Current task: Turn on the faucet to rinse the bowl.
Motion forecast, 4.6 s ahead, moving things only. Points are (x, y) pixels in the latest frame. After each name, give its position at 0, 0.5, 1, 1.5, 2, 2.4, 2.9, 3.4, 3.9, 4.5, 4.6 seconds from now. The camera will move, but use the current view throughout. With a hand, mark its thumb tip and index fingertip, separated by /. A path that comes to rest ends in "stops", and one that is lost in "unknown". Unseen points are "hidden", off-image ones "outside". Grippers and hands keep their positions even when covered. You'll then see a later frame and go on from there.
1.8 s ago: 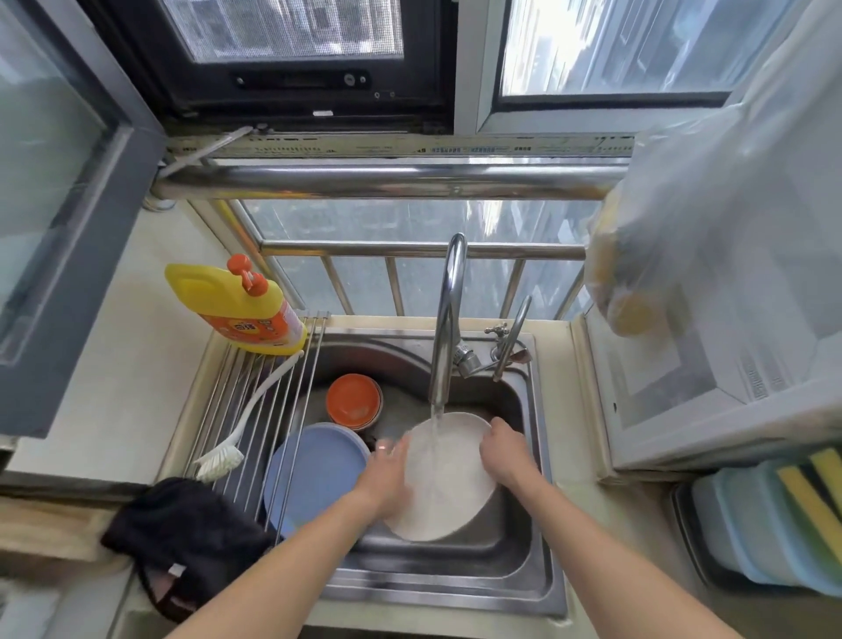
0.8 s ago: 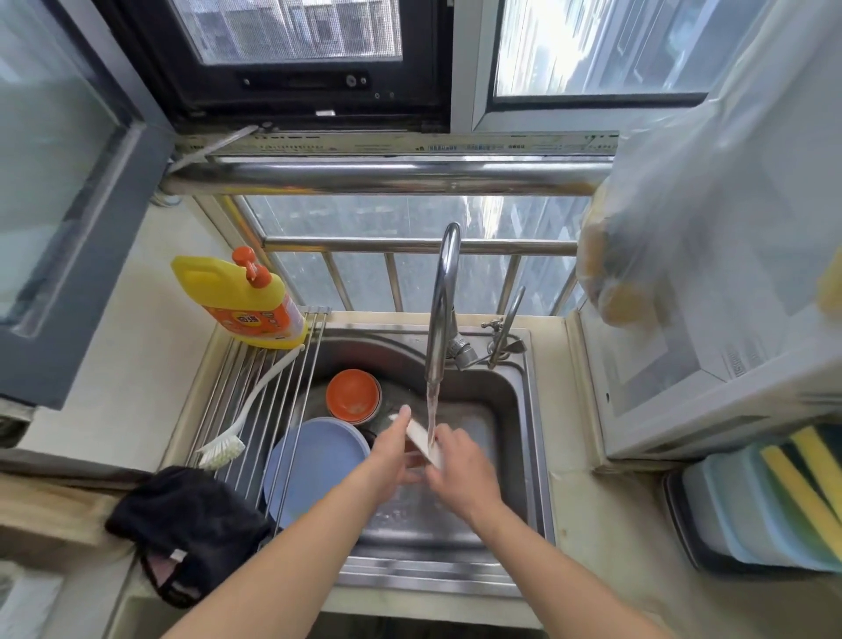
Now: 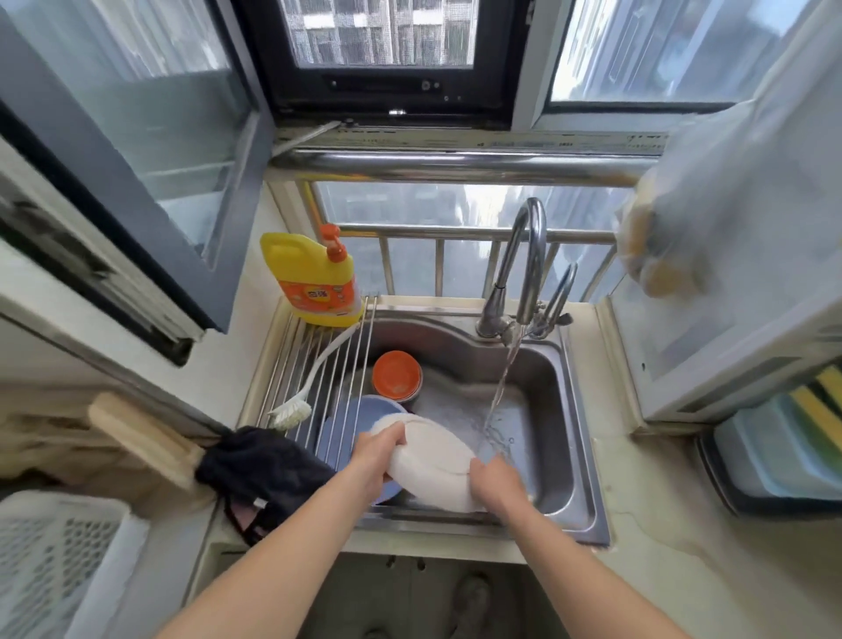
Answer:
beige plate: (429, 462) (402, 429) (357, 393) (328, 379) (324, 387) stops
blue plate: (350, 437) (350, 437) (350, 437) (350, 437) (383, 422) (377, 440) (402, 443) (438, 453) (484, 417) (483, 400) (477, 399)
left hand: (403, 438)/(389, 435) (360, 423)/(349, 434) (340, 414)/(317, 387) (334, 403)/(309, 375) (398, 431)/(408, 418) (391, 458)/(390, 453) (397, 464)/(398, 465) (408, 461)/(378, 451) (451, 424)/(462, 413) (433, 390)/(443, 397) (428, 387)/(444, 390)
right hand: (479, 460)/(489, 468) (425, 428)/(441, 432) (383, 412)/(385, 417) (362, 397)/(363, 415) (419, 454)/(414, 464) (409, 446)/(419, 451) (440, 443)/(450, 449) (485, 442)/(473, 453) (531, 426)/(533, 411) (458, 433)/(444, 435) (469, 439)/(462, 447)

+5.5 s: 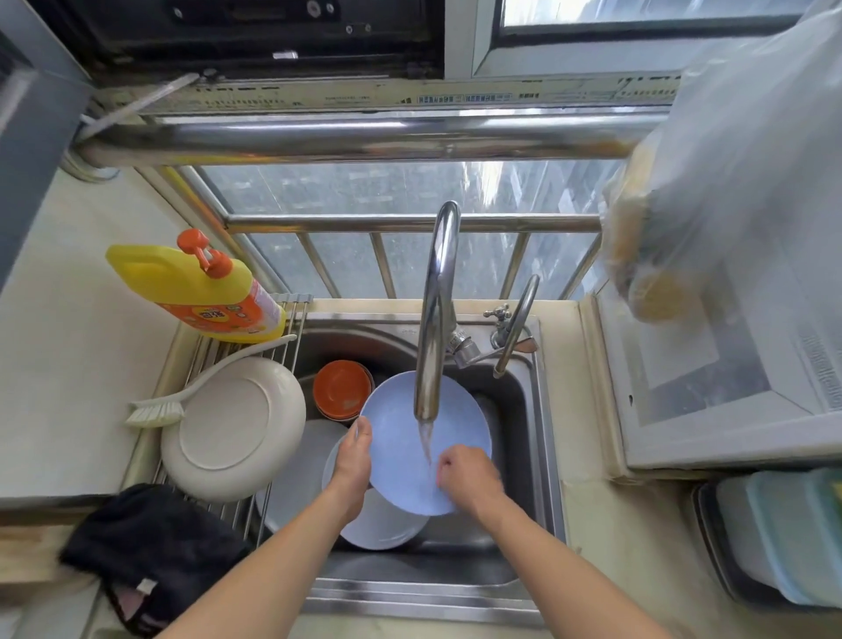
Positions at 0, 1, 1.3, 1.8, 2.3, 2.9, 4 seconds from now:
blue plate: (424, 443) (444, 458) (409, 451) (435, 463) (436, 486) (422, 475) (446, 440)
left hand: (365, 417)/(381, 413) (378, 431)/(400, 450) (368, 435)/(371, 441) (419, 459)/(407, 472) (396, 473)/(399, 475) (393, 435)/(397, 441) (439, 457)/(443, 427)
right hand: (451, 469)/(444, 482) (380, 460)/(376, 478) (415, 460)/(424, 465) (415, 437)/(415, 416) (416, 438)/(431, 400) (425, 448)/(452, 452) (437, 449)/(433, 462)

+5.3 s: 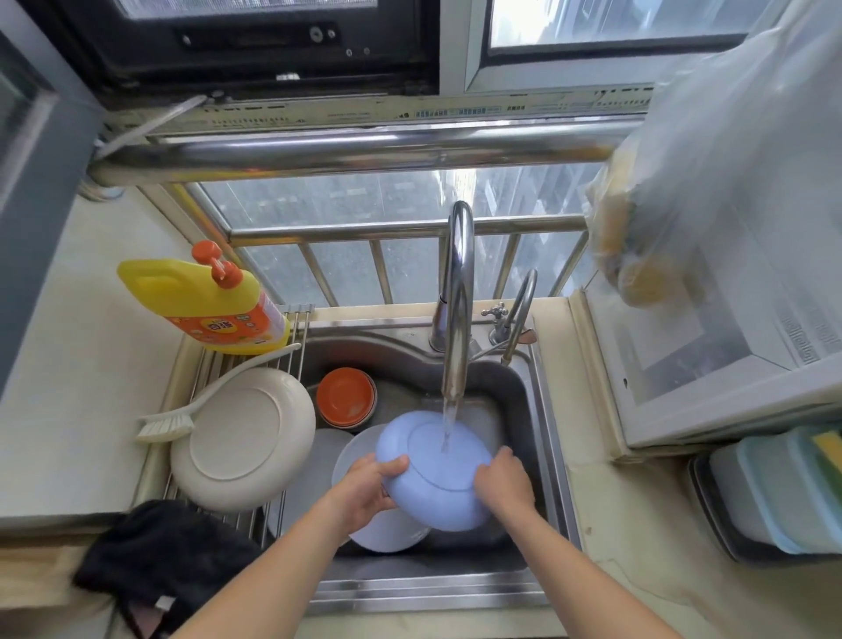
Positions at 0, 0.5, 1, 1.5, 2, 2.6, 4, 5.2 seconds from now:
blue plate: (435, 469) (430, 477) (414, 497) (413, 520) (380, 529) (256, 458) (241, 440) (241, 440)
white plate: (379, 501) (379, 501) (379, 501) (379, 501) (379, 501) (379, 501) (396, 484) (433, 464)
left hand: (411, 459)/(408, 454) (397, 463)/(402, 461) (375, 473)/(375, 475) (370, 502)/(362, 508) (324, 493)/(313, 499) (262, 486)/(238, 447) (360, 490)/(360, 479) (377, 454)/(388, 444)
right hand: (490, 464)/(498, 460) (402, 481)/(391, 450) (467, 470)/(475, 473) (465, 510)/(467, 526) (431, 515)/(436, 536) (295, 490)/(316, 447) (444, 491)/(459, 482) (471, 454)/(463, 457)

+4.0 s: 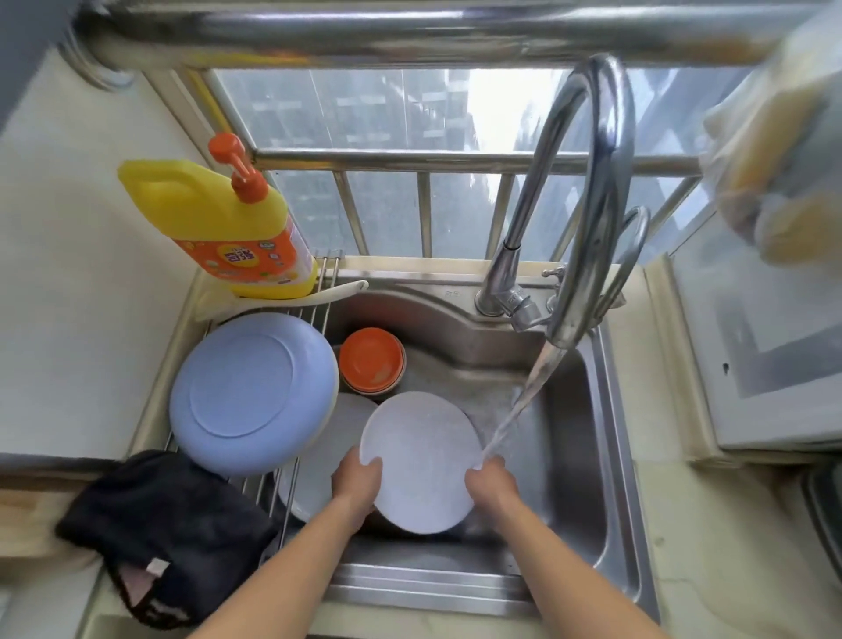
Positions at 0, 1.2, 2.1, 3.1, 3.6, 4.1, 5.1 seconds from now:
white plate: (421, 461) (472, 443) (497, 463) (484, 424) (494, 456) (486, 483) (481, 449)
left hand: (381, 464)/(381, 451) (407, 425)/(419, 415) (449, 442)/(451, 427) (475, 447)/(471, 437) (474, 433)/(462, 407) (466, 449)/(467, 441) (451, 388)/(466, 400)
right hand: (476, 475)/(491, 467) (517, 437)/(506, 439) (462, 437)/(451, 410) (485, 419)/(489, 421) (487, 405)/(489, 366) (478, 424)/(474, 407) (502, 433)/(488, 430)

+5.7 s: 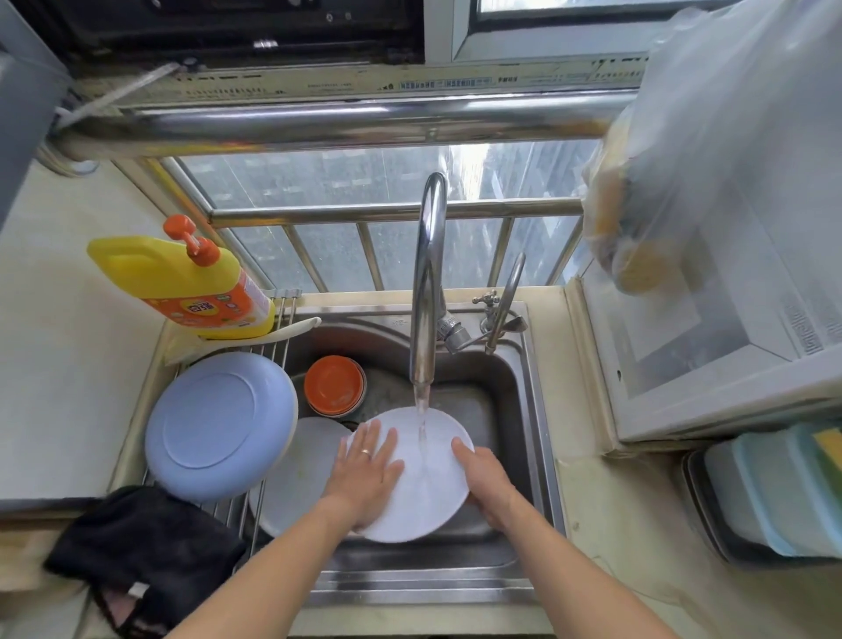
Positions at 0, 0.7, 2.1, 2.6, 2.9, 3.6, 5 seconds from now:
white plate: (409, 474) (410, 460) (408, 463) (390, 518) (359, 522) (255, 399) (213, 423)
left hand: (398, 459)/(394, 428) (392, 448)/(363, 407) (353, 471)/(361, 459) (321, 526)/(337, 516) (280, 529)/(302, 507) (153, 412)/(170, 423) (285, 471)/(296, 443)
right hand: (452, 439)/(442, 453) (440, 441)/(441, 448) (414, 454)/(417, 464) (456, 509)/(459, 509) (432, 541)/(441, 527) (334, 404)/(328, 409) (326, 452)/(316, 450)

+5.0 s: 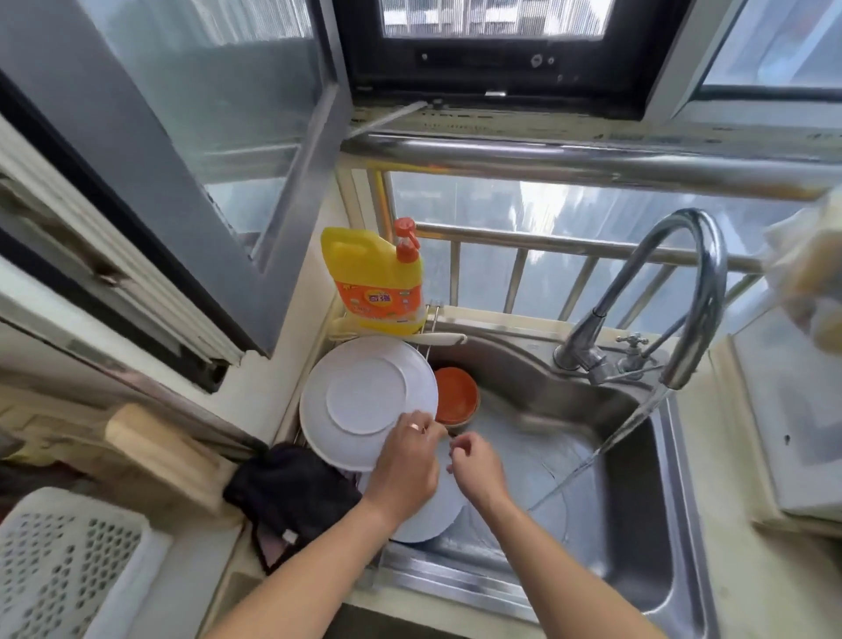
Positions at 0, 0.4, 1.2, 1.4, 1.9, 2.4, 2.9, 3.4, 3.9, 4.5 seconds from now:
white plate: (428, 507) (424, 467) (552, 493) (564, 489) (566, 462) (609, 455) (610, 471) (568, 476) (551, 450) (585, 467)
left hand: (429, 460)/(442, 436) (443, 492)/(443, 473) (494, 491)/(496, 479) (506, 485)/(511, 469) (494, 453)/(504, 438) (529, 437)/(533, 422) (526, 456)/(534, 440) (494, 451)/(502, 438) (509, 425)/(504, 437) (553, 425)/(552, 395)
right hand: (458, 453)/(448, 449) (458, 497)/(464, 496) (613, 499)/(602, 510) (630, 490)/(634, 460) (549, 494)/(520, 481) (552, 459)/(530, 422) (550, 454)/(542, 414) (573, 453)/(564, 434) (586, 472)/(574, 468) (590, 454)/(590, 456)

